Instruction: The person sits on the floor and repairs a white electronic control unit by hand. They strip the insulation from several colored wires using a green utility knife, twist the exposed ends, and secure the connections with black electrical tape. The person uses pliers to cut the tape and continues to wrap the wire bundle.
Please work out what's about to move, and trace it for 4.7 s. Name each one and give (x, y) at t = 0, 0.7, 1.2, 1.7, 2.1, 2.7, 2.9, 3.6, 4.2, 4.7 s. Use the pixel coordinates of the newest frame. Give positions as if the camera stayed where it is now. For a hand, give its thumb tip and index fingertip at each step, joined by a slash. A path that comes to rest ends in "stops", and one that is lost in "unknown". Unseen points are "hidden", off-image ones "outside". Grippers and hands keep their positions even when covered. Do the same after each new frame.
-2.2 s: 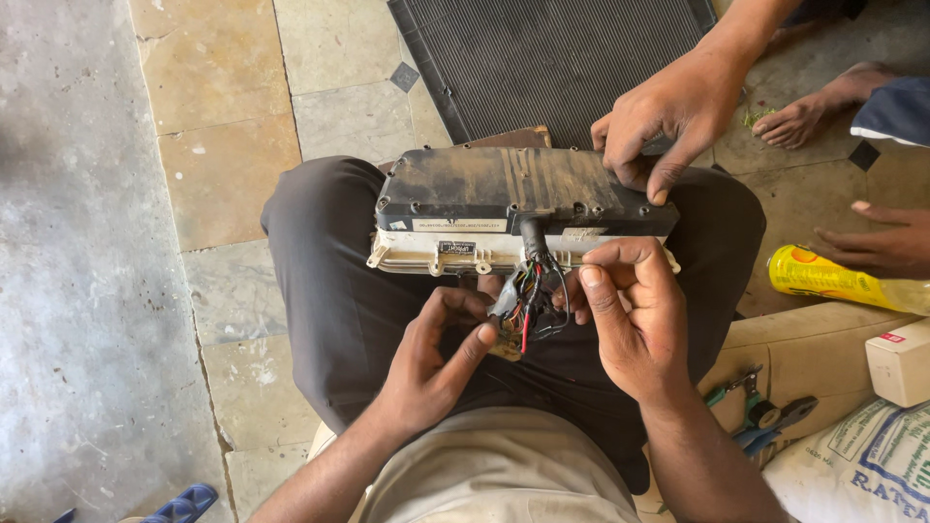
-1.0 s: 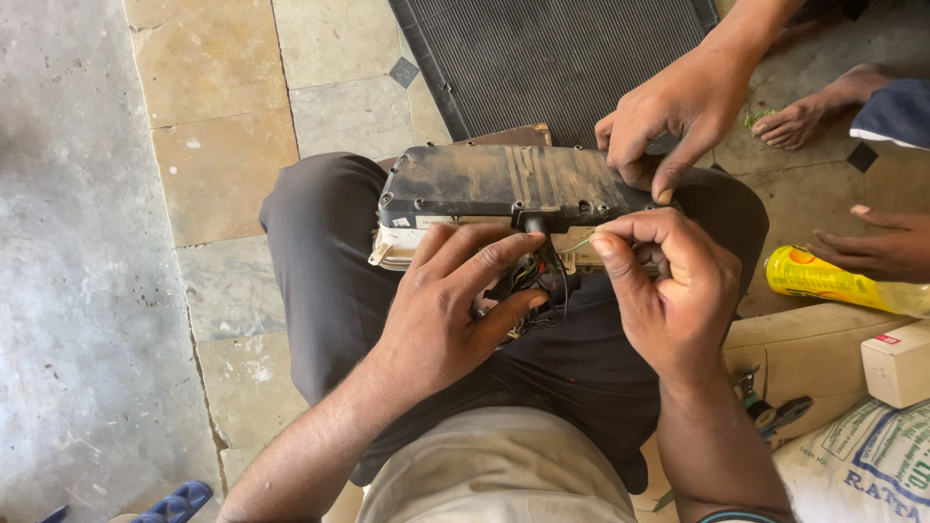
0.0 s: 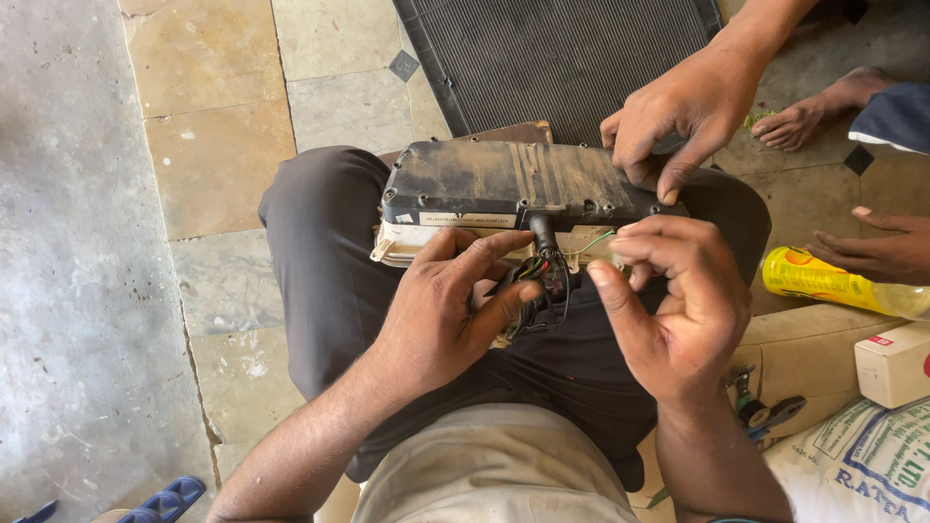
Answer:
green-handled wire stripper: (744, 395) (744, 395) (744, 395) (744, 395) (744, 395) (772, 414) (834, 434) (442, 331) (394, 316) (385, 318)
bundle of colored wires with connector: (541, 283) (536, 297) (540, 286) (541, 310) (545, 315) (519, 300) (525, 293) (528, 284) (518, 279) (530, 278)
left hand: (539, 298)/(528, 231) (544, 272)/(548, 251) (510, 231)/(512, 214) (539, 289)/(555, 236) (553, 281)/(563, 256) (493, 286)/(500, 239) (521, 332)/(495, 247) (537, 295)/(536, 243) (543, 292)/(525, 225) (560, 294)/(547, 227)
right hand: (593, 265)/(619, 241) (552, 291)/(605, 247) (522, 298)/(584, 287) (825, 344)/(835, 358) (698, 401)/(763, 381) (761, 398)/(804, 404) (892, 446)/(871, 393) (614, 304)/(578, 234) (625, 310)/(572, 239) (616, 314)/(573, 241)

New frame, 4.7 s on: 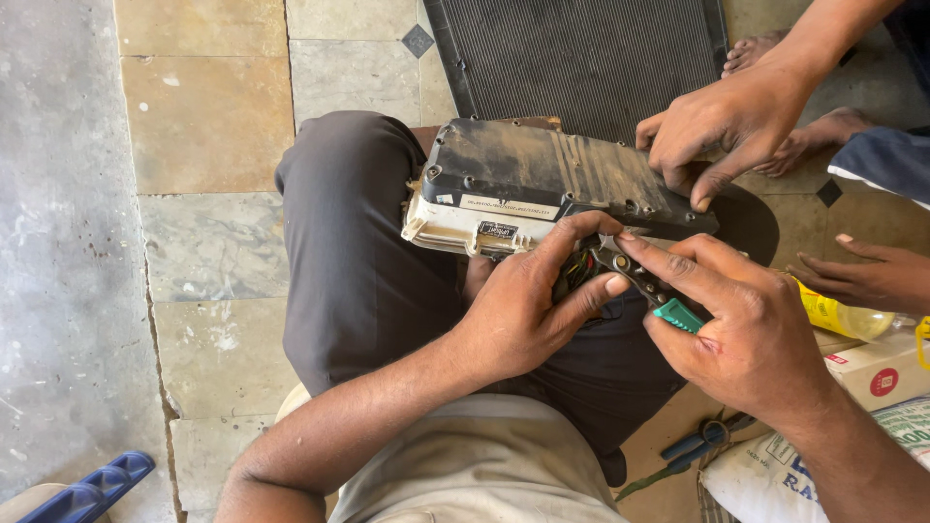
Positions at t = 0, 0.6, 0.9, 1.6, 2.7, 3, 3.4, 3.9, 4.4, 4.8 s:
green-handled wire stripper: (647, 283) (654, 289) (769, 278) (775, 302) (813, 377) (637, 437) (591, 434) (614, 414) (591, 416) (586, 413)
length of thin black wire: hidden hidden hidden hidden hidden (540, 310) (510, 327) (520, 305) (521, 313) (521, 313)
bundle of colored wires with connector: (575, 272) (582, 273) (586, 280) (487, 283) (550, 281) stops
left hand: (624, 288)/(611, 223) (627, 285)/(608, 232) (640, 307)/(612, 230) (466, 284)/(446, 239) (537, 406)/(515, 393) (556, 409)/(538, 393) (520, 402)/(506, 417) (549, 383)/(554, 373) (547, 399)/(528, 381) (545, 398)/(524, 368)
right hand: (655, 314)/(627, 240) (650, 305)/(640, 232) (709, 274)/(756, 207) (729, 288)/(743, 293) (758, 360)/(783, 357) (575, 431)/(596, 400) (540, 403)/(540, 397) (585, 400)/(591, 349) (564, 419)/(557, 357) (564, 421)/(542, 371)

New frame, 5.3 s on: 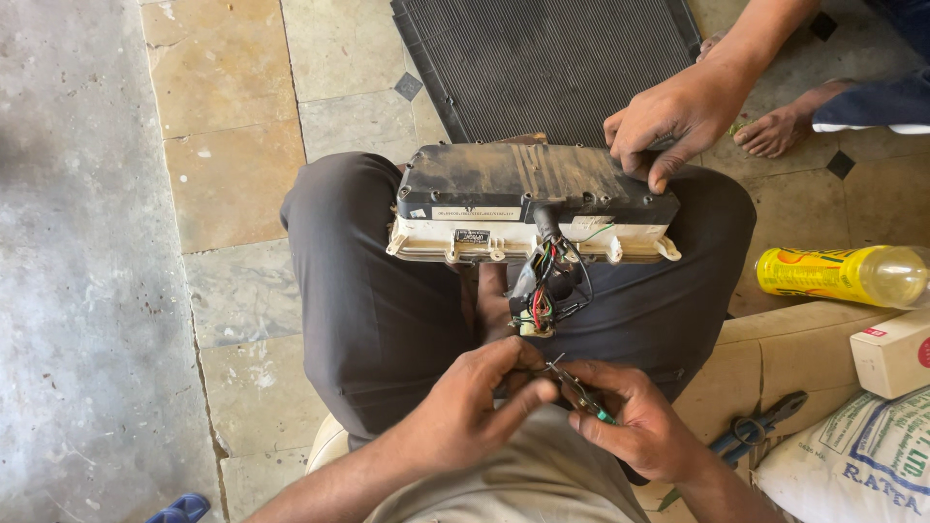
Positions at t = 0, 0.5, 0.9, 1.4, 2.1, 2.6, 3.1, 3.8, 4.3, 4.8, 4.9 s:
green-handled wire stripper: (581, 395) (573, 391) (778, 364) (702, 401) stops
length of thin black wire: (526, 356) (526, 348) (489, 319) (504, 233) hidden hidden hidden hidden hidden hidden hidden
bundle of colored wires with connector: (546, 286) (546, 286) (546, 286) (546, 286) (562, 286) (565, 284) (568, 279) stops
left hand: (550, 394)/(533, 378) (548, 387)/(525, 380) (487, 347)/(482, 323) (501, 245)/(494, 231) (546, 246)/(546, 230) (551, 244)/(548, 222) (547, 243)/(549, 221) (549, 243)/(546, 224) stops
right hand: (574, 420)/(551, 384) (566, 426)/(544, 376) (739, 357)/(790, 351) (735, 282)/(750, 280) (586, 258)/(580, 231) (577, 245)/(576, 220) (578, 231)/(569, 205) (579, 236)/(573, 226) (595, 215)/(597, 180) (581, 240)/(580, 222) (580, 241)/(590, 231)

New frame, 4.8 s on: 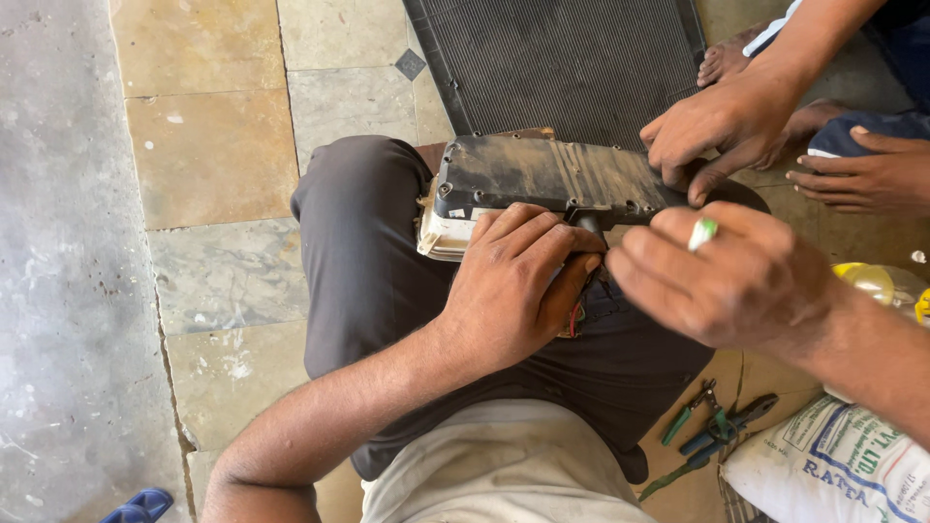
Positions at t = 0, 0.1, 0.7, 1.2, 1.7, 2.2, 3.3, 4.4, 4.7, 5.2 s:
right hand: (620, 259)/(620, 240) (614, 257)/(623, 247) (635, 257)/(626, 243) (642, 247)/(643, 220) (618, 266)/(619, 268) (642, 269)/(614, 249) (634, 258)/(619, 241) (637, 254)/(647, 229) (627, 271)/(618, 252) (627, 274)/(620, 244)

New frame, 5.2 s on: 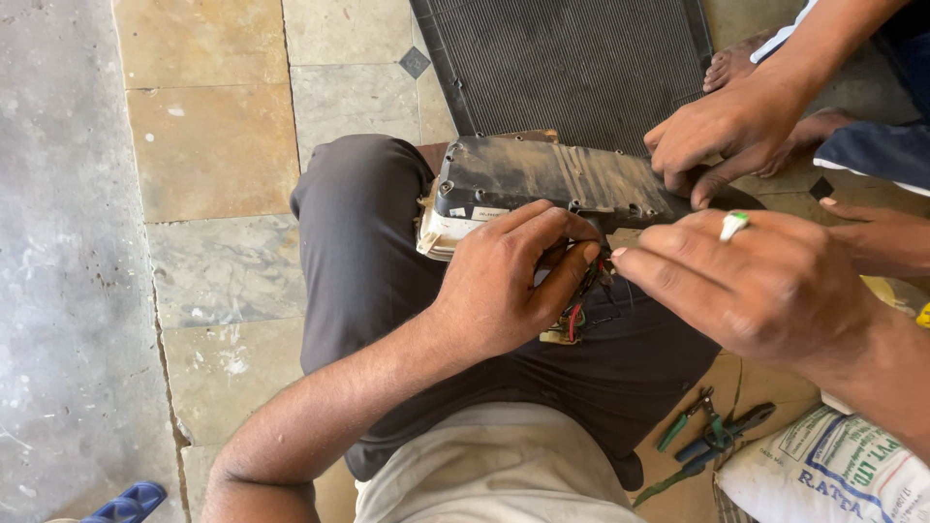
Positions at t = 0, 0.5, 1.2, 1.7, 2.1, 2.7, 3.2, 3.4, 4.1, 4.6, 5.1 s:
blue-handled pliers: (722, 434) (722, 434) (722, 434) (722, 434) (722, 434) (722, 434) (722, 434) (739, 425) hidden hidden (915, 462)
bundle of colored wires with connector: (587, 292) (587, 291) (585, 293) (586, 295) (585, 294) (588, 296) (596, 294) (603, 295) (771, 467) (681, 397) (566, 316)
left hand: (593, 250)/(588, 241) (591, 251)/(585, 239) (592, 253)/(587, 241) (591, 254)/(586, 242) (589, 251)/(585, 239) (596, 259)/(588, 244) (600, 268)/(608, 242) (601, 266)/(612, 241) (866, 475)/(893, 442) (716, 379)/(731, 342) (574, 276)/(579, 234)
right hand: (633, 277)/(627, 247) (617, 264)/(613, 266) (636, 268)/(624, 251) (619, 254)/(639, 231) (635, 257)/(622, 237) (618, 268)/(627, 273) (775, 381)/(784, 395) (706, 417)/(733, 427) (764, 358)/(749, 356) (845, 352)/(816, 343) (913, 402)/(862, 367)

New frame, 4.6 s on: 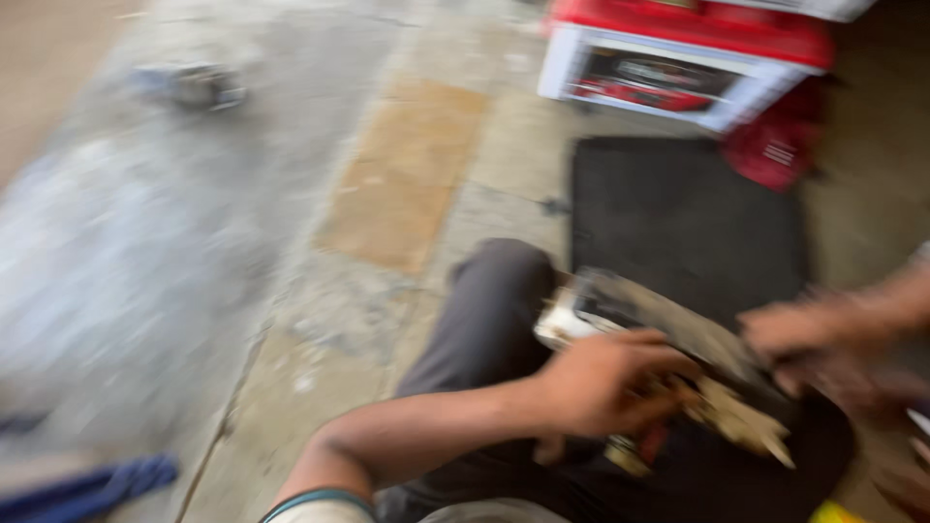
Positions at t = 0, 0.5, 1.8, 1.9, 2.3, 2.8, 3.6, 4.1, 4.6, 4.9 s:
blue-handled pliers: hidden (854, 464) (768, 286) (739, 288) (696, 309) (697, 308) (795, 428) (787, 476) hidden hidden
length of thin black wire: hidden hidden hidden hidden hidden hidden hidden (570, 303) (555, 288) (572, 250)
bundle of colored wires with connector: (654, 429) (537, 345) (559, 348) (557, 347) (550, 349) (553, 345) (562, 336) (580, 345) stops
left hand: (680, 407)/(690, 374) (540, 310)/(542, 276) (555, 321)/(558, 303) (550, 323)/(555, 305) (546, 320)/(546, 304) (552, 323)/(550, 307) (588, 335)/(545, 305) (574, 306)/(551, 295) (546, 294)/(549, 250) (583, 126)/(591, 114)
right hand: (844, 414)/(817, 408) (917, 460)/(862, 427) (733, 347)/(736, 325) (726, 341)/(729, 317) (709, 357)/(709, 330) (693, 368)/(720, 339) (738, 449)/(752, 448) (719, 452)/(743, 462) (609, 284)/(619, 255) (582, 267)/(572, 229)

